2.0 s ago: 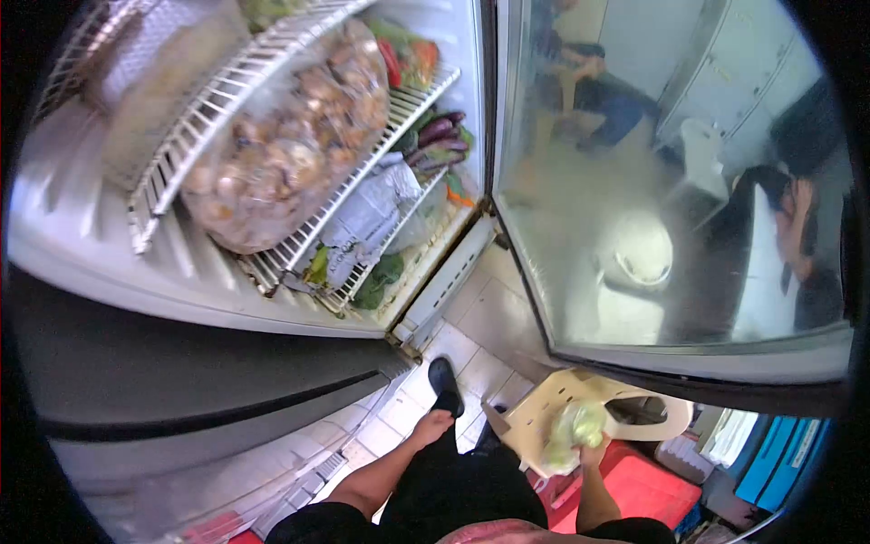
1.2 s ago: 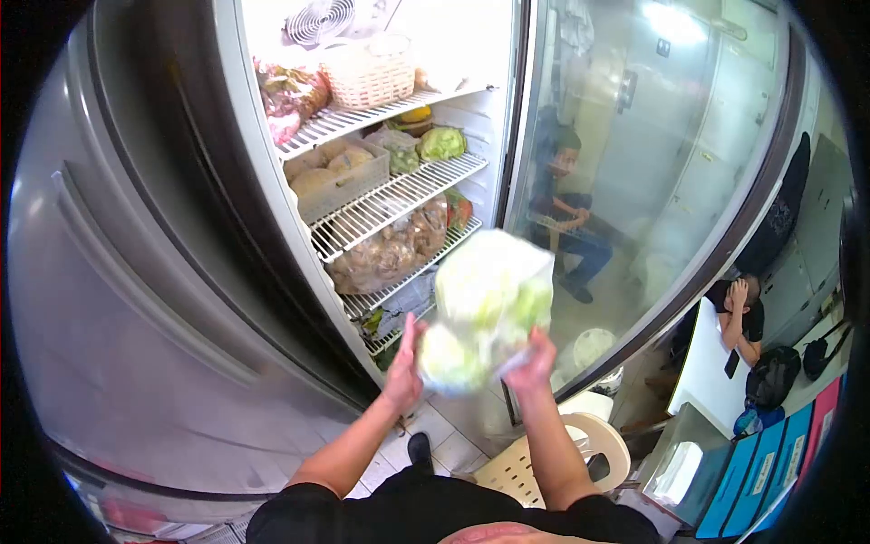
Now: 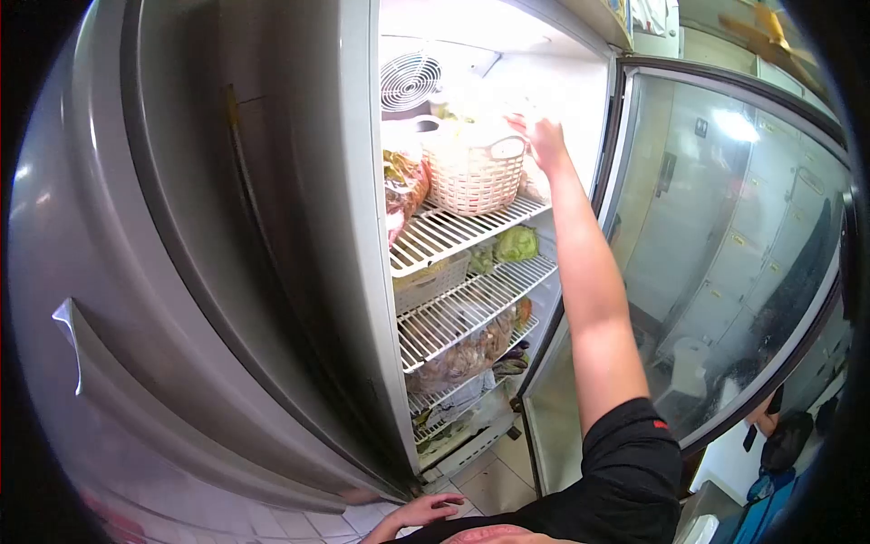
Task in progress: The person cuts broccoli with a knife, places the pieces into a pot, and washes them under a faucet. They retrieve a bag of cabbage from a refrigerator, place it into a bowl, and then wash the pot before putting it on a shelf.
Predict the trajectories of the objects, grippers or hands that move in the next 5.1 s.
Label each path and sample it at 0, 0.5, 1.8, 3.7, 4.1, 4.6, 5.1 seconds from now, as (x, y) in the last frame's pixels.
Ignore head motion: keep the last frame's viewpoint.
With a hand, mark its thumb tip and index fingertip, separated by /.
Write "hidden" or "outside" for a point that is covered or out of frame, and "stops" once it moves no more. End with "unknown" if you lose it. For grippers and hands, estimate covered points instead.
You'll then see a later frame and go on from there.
left hand: (453, 507)/(461, 497) outside unknown
right hand: (519, 110)/(513, 102) (724, 447)/(744, 432) unknown

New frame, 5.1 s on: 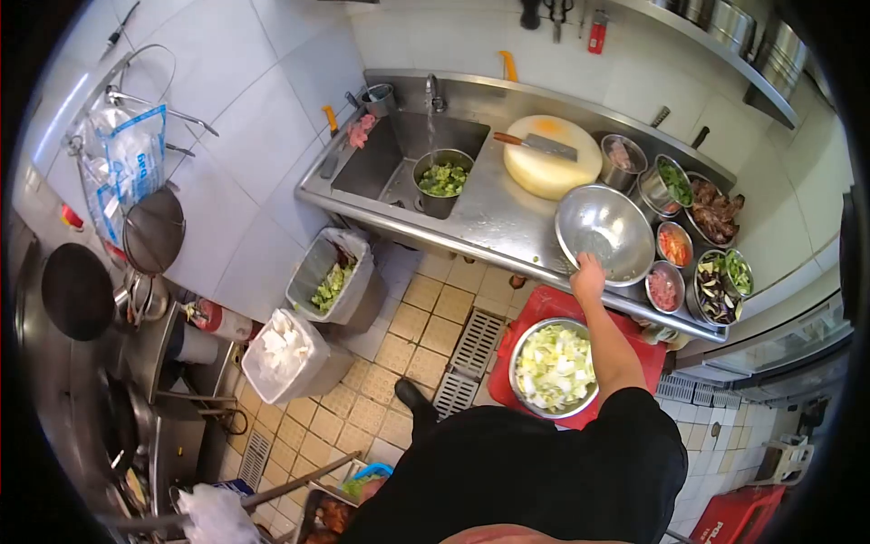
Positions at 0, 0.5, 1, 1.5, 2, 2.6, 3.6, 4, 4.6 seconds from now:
steel colander: (605, 235) (570, 221) stops
broccoli florets: (442, 180) (442, 180) (442, 180) (447, 190) (447, 185) (447, 181) (446, 193) stops
left hand: (392, 477)/(390, 478) (315, 292)/(317, 297) (398, 191)/(398, 194) (443, 173)/(452, 166) (437, 179)/(439, 165) (435, 177)/(442, 175) (436, 191)/(435, 195) (438, 189)/(436, 191) (463, 206)/(470, 191)
right hand: (576, 268)/(577, 254) (518, 204)/(532, 190) (523, 149)/(526, 156) stops

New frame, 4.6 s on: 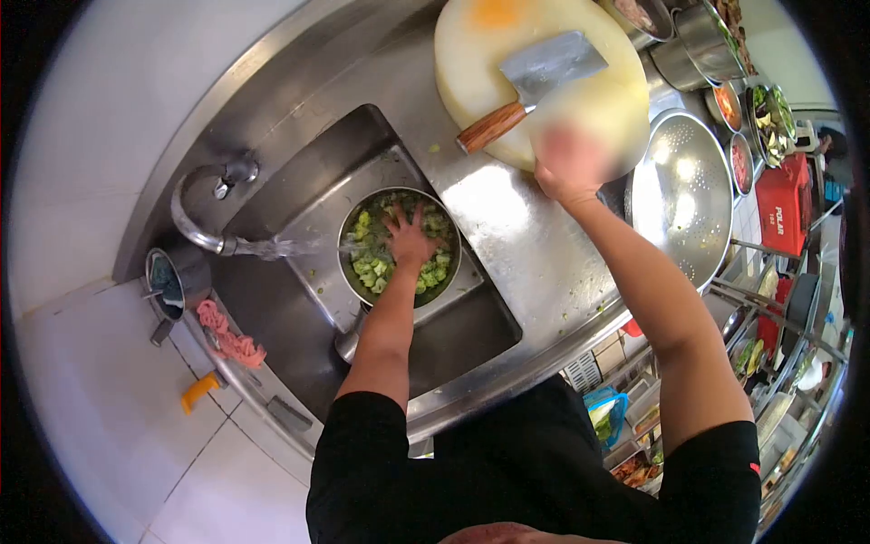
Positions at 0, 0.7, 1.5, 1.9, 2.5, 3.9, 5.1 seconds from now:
steel colander: (681, 201) (681, 201) (681, 201) (681, 201) (687, 213) (634, 251) (634, 251)
broccoli florets: (398, 248) (397, 245) (399, 242) (403, 252) (418, 266) (397, 246) (418, 294)
left hand: (444, 235)/(421, 200) (436, 275)/(420, 231) (428, 222)/(399, 189) (425, 243)/(412, 225) (392, 307)/(383, 302) (389, 238)/(376, 228) (386, 299)/(394, 269)
right hand: (550, 129)/(556, 133) (552, 133)/(557, 138) (551, 133)/(557, 136) (542, 129)/(548, 135) (660, 268)/(670, 253) (390, 243)/(412, 211) (442, 286)/(453, 245)

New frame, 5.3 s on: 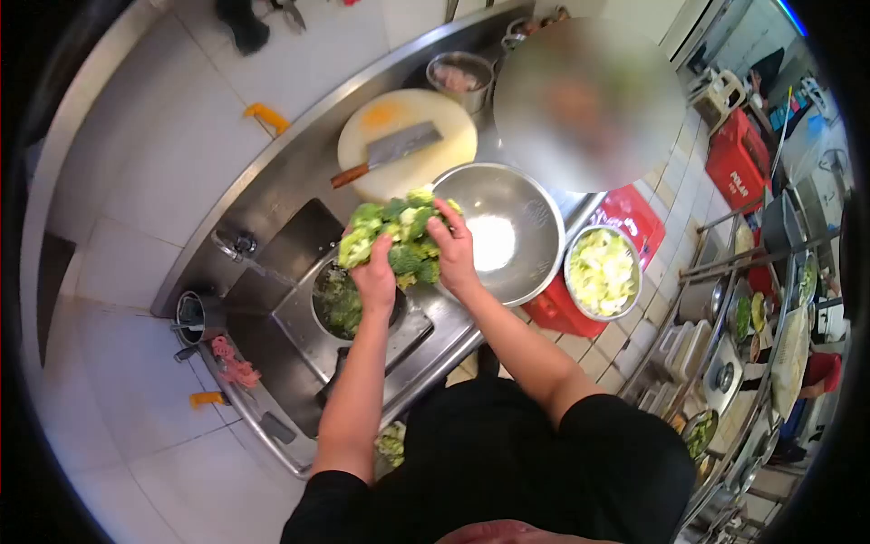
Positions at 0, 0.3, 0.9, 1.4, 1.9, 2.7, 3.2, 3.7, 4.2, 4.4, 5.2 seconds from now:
broccoli florets: (398, 238) (489, 239) (495, 249) (345, 292) (351, 302) (361, 308) (334, 277) (479, 225) (500, 247) (487, 247) (486, 243)
left hand: (379, 234)/(372, 222) (455, 216)/(438, 187) (348, 269)/(350, 263) (339, 301)/(322, 299) (331, 290)/(331, 299) (340, 284)/(337, 304) (317, 274)/(319, 267) (463, 206)/(450, 187) (486, 282)/(481, 264) (478, 287)/(478, 268) (346, 327)/(348, 320)
right hand: (425, 219)/(429, 199) (518, 208)/(526, 174) (431, 276)/(427, 262) (356, 293)/(371, 264) (355, 285)/(355, 282) (360, 281)/(380, 282) (331, 266)/(337, 257) (487, 211)/(497, 190) (478, 207)/(475, 207) (479, 209)/(478, 209) (377, 342)/(367, 320)

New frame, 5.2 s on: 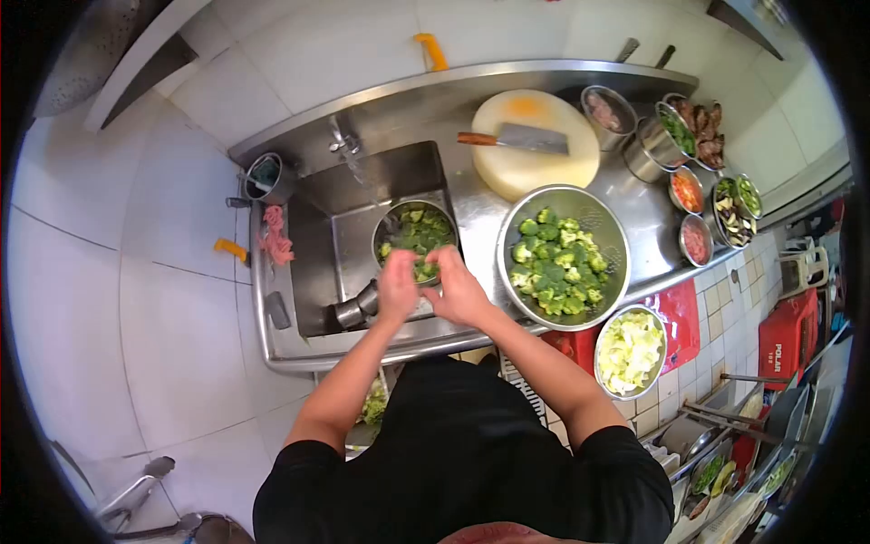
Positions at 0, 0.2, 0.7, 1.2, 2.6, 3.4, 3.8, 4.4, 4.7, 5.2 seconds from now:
broccoli florets: (559, 264) (559, 264) (418, 254) (415, 252) (418, 270) (522, 214) (560, 258) (562, 259) (562, 259) (413, 263)
left hand: (409, 256)/(412, 253) (321, 261)/(312, 254) (402, 220)/(402, 219) (395, 216)/(399, 207) (413, 236)/(411, 244) (524, 178)/(527, 161) (587, 191)/(584, 176) (404, 264)/(405, 265) (400, 238)/(396, 232) (418, 238)/(410, 234)
right hand: (428, 283)/(433, 259) (416, 293)/(421, 272) (426, 227)/(433, 213) (431, 244)/(439, 232) (426, 237)/(435, 252) (555, 190)/(568, 182) (613, 256)/(633, 235) (417, 283)/(417, 268) (424, 247)/(428, 232) (428, 237)/(449, 248)

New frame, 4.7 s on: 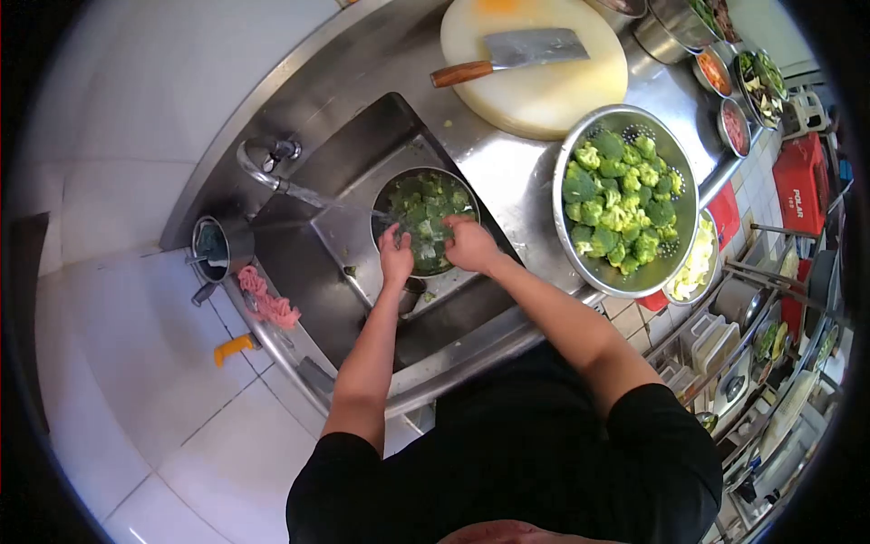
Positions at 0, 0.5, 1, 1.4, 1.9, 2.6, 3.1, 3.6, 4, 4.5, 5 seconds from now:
steel colander: (625, 201) (625, 201) (625, 201) (625, 201) (625, 201) (625, 201) (625, 201) (625, 201) (625, 201) (620, 196) (600, 187)
broccoli florets: (620, 199) (428, 239) (412, 234) (562, 188) (623, 194) (623, 194) (443, 254) (426, 250) (571, 204) (636, 207) (636, 207)
left hand: (406, 230)/(397, 222) (422, 210)/(408, 205) (399, 221)/(406, 219) (587, 190)/(565, 158) (643, 186)/(637, 155) (411, 241)/(407, 229) (438, 217)/(438, 220) (413, 221)/(432, 225) (569, 154)/(578, 153) (588, 170)/(576, 151) (560, 221)/(555, 209)
right hand: (446, 240)/(442, 217) (434, 205)/(460, 203) (423, 210)/(424, 209) (633, 213)/(641, 194) (683, 266)/(699, 247) (428, 230)/(431, 203) (430, 231)/(440, 227) (428, 215)/(434, 219) (597, 188)/(594, 172) (695, 206)/(691, 186) (674, 243)/(670, 239)

